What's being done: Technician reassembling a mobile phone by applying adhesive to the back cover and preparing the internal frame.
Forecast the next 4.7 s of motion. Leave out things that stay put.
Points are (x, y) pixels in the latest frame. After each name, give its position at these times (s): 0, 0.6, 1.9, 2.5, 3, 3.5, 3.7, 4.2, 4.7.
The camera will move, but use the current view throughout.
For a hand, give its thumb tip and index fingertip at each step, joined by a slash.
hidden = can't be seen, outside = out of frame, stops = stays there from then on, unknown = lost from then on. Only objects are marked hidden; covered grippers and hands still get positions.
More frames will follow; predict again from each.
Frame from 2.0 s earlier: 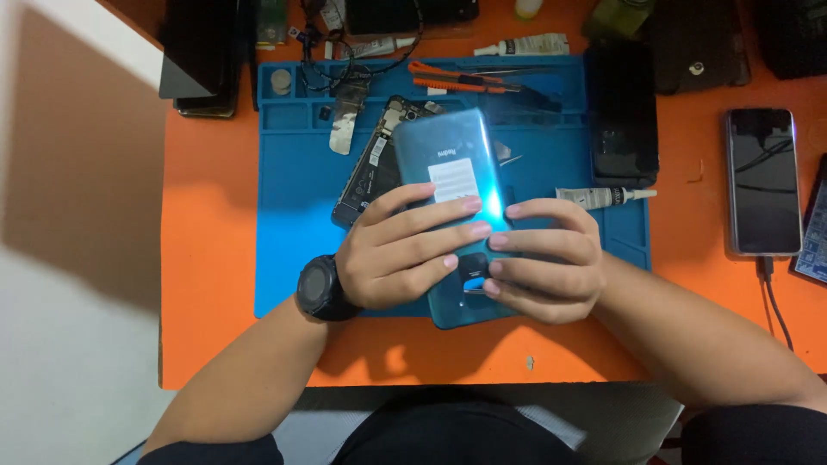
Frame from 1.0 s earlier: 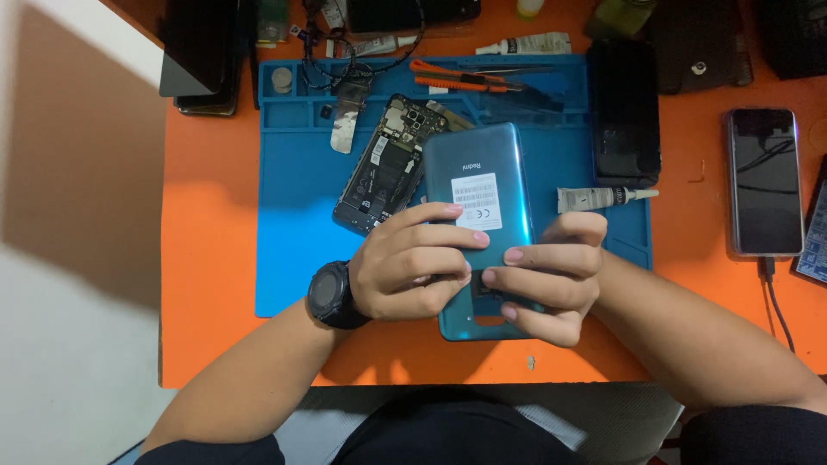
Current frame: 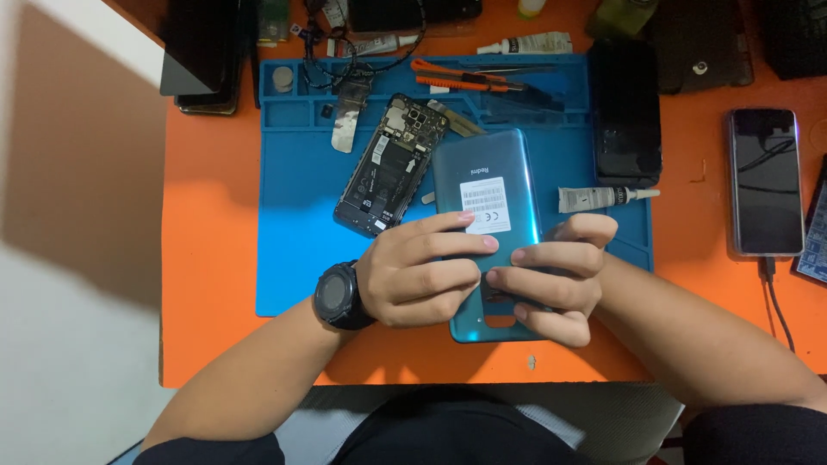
teal phone back cover: (491, 236) (474, 237) (468, 205) (467, 202) (466, 208) stops
left hand: (485, 290)/(471, 294) (470, 248)/(476, 251) (459, 191)/(464, 178) (453, 186)/(458, 180) (451, 192)/(456, 188) (445, 178)/(457, 182) (447, 178)/(459, 182) (447, 183)/(459, 188) (454, 187)/(459, 188)
right hand: (513, 305)/(517, 310) (489, 264)/(511, 274) (478, 184)/(501, 128) (478, 184)/(500, 131) (481, 183)/(505, 129) (473, 187)/(497, 135) (473, 191)/(493, 137) stops

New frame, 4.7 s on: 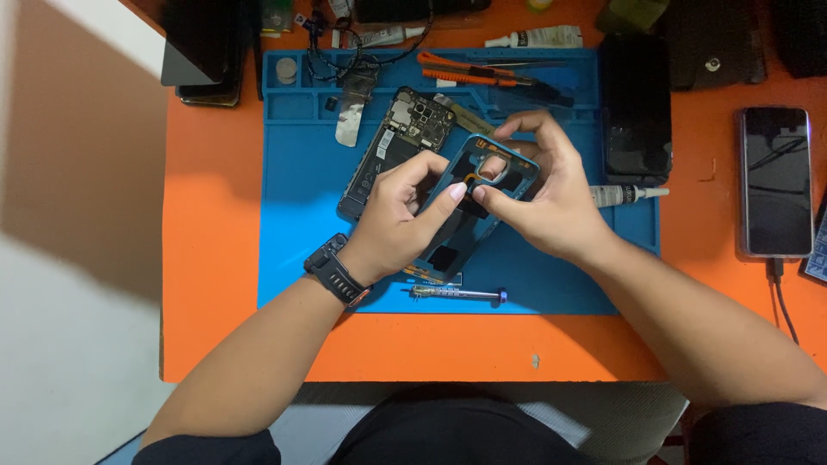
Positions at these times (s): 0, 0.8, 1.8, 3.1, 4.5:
fingerprint sensor with orange flex cable: (472, 183) (470, 183) (465, 172) (447, 177) (446, 176)
left hand: (461, 184)/(466, 185) (458, 186)/(462, 188) (455, 179)/(456, 180) (459, 175)/(464, 159) (456, 179)/(461, 165)
right hand: (483, 188)/(496, 132) (484, 187)/(501, 135) (476, 179)/(487, 155) (463, 188)/(463, 163) (462, 184)/(460, 162)

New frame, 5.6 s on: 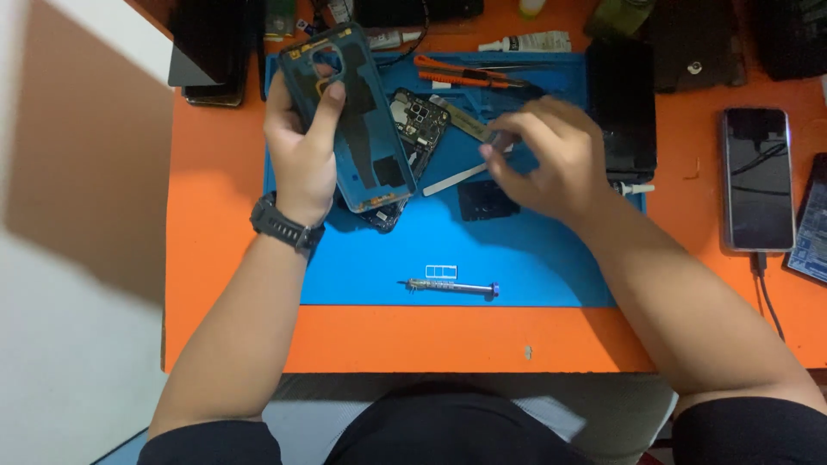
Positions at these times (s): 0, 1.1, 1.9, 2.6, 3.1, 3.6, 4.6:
teal phone back cover: (351, 121) (377, 137) (380, 143) (452, 194) (448, 196) (447, 188) (397, 138)
fingerprint sensor with orange flex cable: (323, 88) (356, 100) (363, 103) (417, 139) (454, 163) (448, 157) (542, 109)
silver tweezers: (463, 177) (460, 162) (477, 165) hidden hidden hidden (469, 164)
left hand: (335, 86)/(328, 70) (366, 102)/(364, 81) (372, 105)/(368, 81) (455, 177)/(452, 140) (454, 165)/(459, 161) (446, 157)/(454, 155) (385, 121)/(389, 106)
right hand: (483, 142)/(492, 134) (473, 165)/(473, 156) (486, 162)/(479, 160) (465, 189)/(463, 168) (461, 172)/(463, 161) (461, 159)/(456, 152) (555, 114)/(564, 114)

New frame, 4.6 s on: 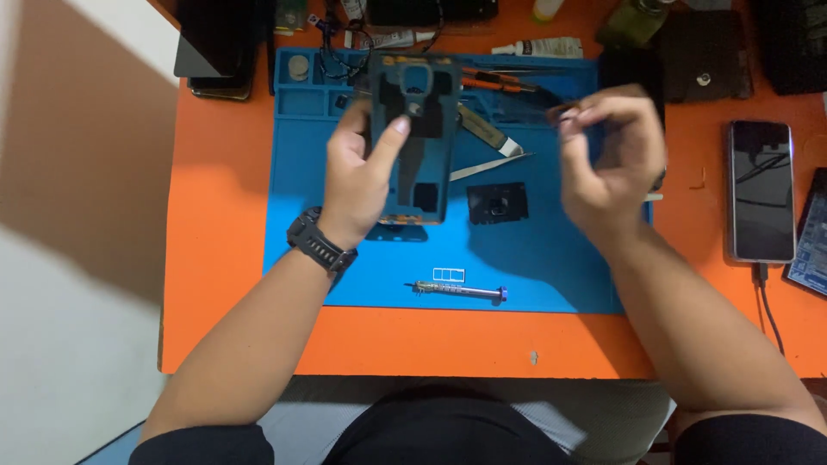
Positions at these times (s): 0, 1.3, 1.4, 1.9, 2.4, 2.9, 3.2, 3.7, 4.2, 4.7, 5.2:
teal phone back cover: (411, 139) (401, 136) (401, 137) (403, 136) (406, 137) (405, 136) (402, 135) (404, 137) (406, 137) (407, 137) (427, 149)
white glue tube with black band: (632, 210) (632, 210) (632, 210) (632, 210) (632, 210) (632, 210) (632, 210) (632, 210) (632, 210) (581, 199) (498, 165)
small white glue cap: (654, 196) (654, 196) (654, 196) (654, 196) (654, 196) (654, 196) (654, 196) (654, 196) (654, 196) (553, 164) (435, 127)
fingerprint sensor with orange flex cable: (560, 115) (506, 177) stops
left hand: (401, 121)/(404, 106) (394, 114)/(395, 107) (395, 113)/(394, 108) (395, 117)/(396, 106) (396, 118)/(399, 108) (396, 117)/(397, 110) (394, 115)/(394, 111) (395, 117)/(395, 109) (397, 117)/(396, 108) (404, 115)/(394, 92) (428, 137)/(431, 111)
right hand: (573, 121)/(583, 121) (534, 137)/(539, 132) (538, 131)/(546, 123) (560, 102)/(573, 93) (548, 110)/(564, 98) (564, 95)/(568, 96) (558, 105)/(566, 91) (582, 81)/(593, 66) (548, 112)/(552, 73) (561, 182)/(552, 177) (494, 156)/(488, 155)

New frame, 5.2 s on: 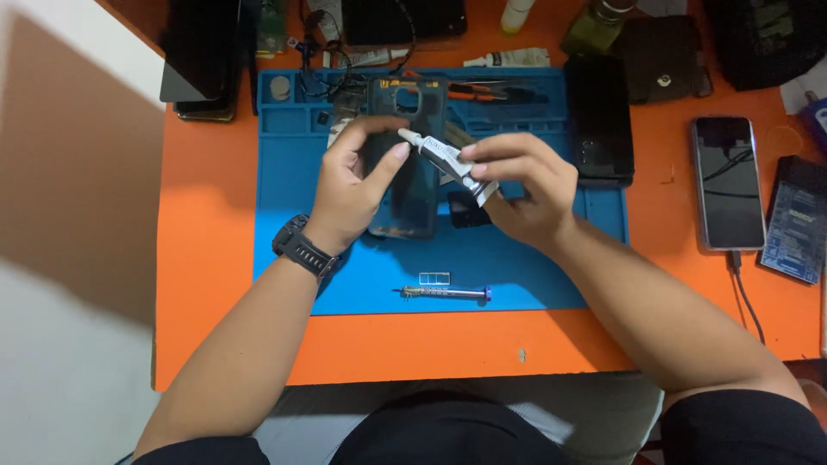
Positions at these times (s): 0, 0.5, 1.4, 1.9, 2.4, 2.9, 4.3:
teal phone back cover: (404, 158) (402, 162) (414, 179) (400, 173) (401, 173) (399, 172) (388, 167)
white glue tube with black band: (454, 164) (458, 152) (459, 162) (444, 140) (444, 141) (445, 140) (543, 105)
small white glue cap: (408, 136) (401, 148) (402, 167) hidden hidden hidden (375, 145)
left hand: (405, 146)/(406, 121) (404, 144)/(399, 139) (405, 147)/(401, 192) (388, 133)/(380, 176) (388, 135)/(382, 175) (390, 134)/(389, 172) (368, 121)/(361, 181)
right hand: (467, 160)/(461, 160) (466, 171)/(466, 130) (477, 157)/(490, 149) (534, 112)/(518, 115) (535, 105)/(516, 102) (519, 112)/(516, 106) (564, 92)/(548, 87)

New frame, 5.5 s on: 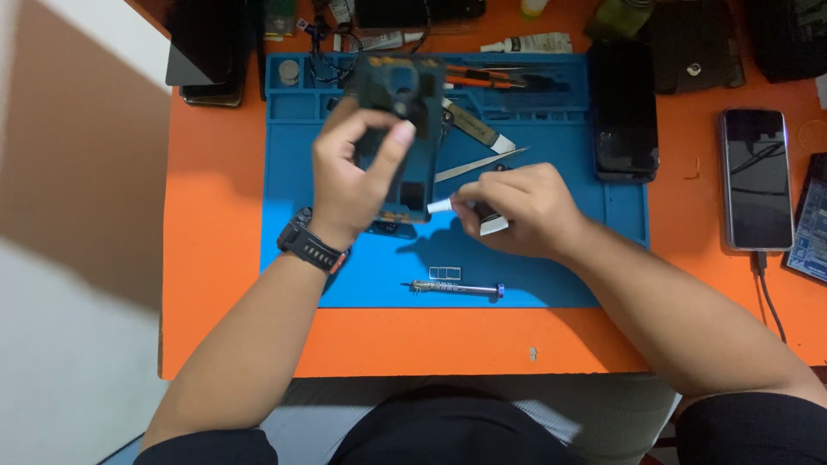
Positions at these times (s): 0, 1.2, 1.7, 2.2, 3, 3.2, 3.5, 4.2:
teal phone back cover: (398, 138) (426, 159) (412, 161) (427, 192) (438, 183) (439, 177) (435, 186) (442, 187)
white glue tube with black band: (481, 213) (536, 152) (580, 114) (478, 189) (501, 168) (505, 151) (499, 150) (480, 152)
small white glue cap: hidden (440, 102) hidden hidden hidden hidden hidden (430, 152)
left hand: (407, 127)/(407, 130) (434, 151)/(424, 110) (413, 144)/(452, 124) (420, 198)/(429, 180) (436, 170)/(400, 93) (444, 174)/(422, 99) (442, 165)/(428, 124) (424, 147)/(430, 153)
right hand: (455, 205)/(450, 201) (547, 127)/(500, 138) (595, 133)/(588, 82) (480, 195)/(479, 170) (498, 170)/(507, 140) (508, 151)/(512, 128) (496, 152)/(503, 132) (476, 149)/(476, 137)

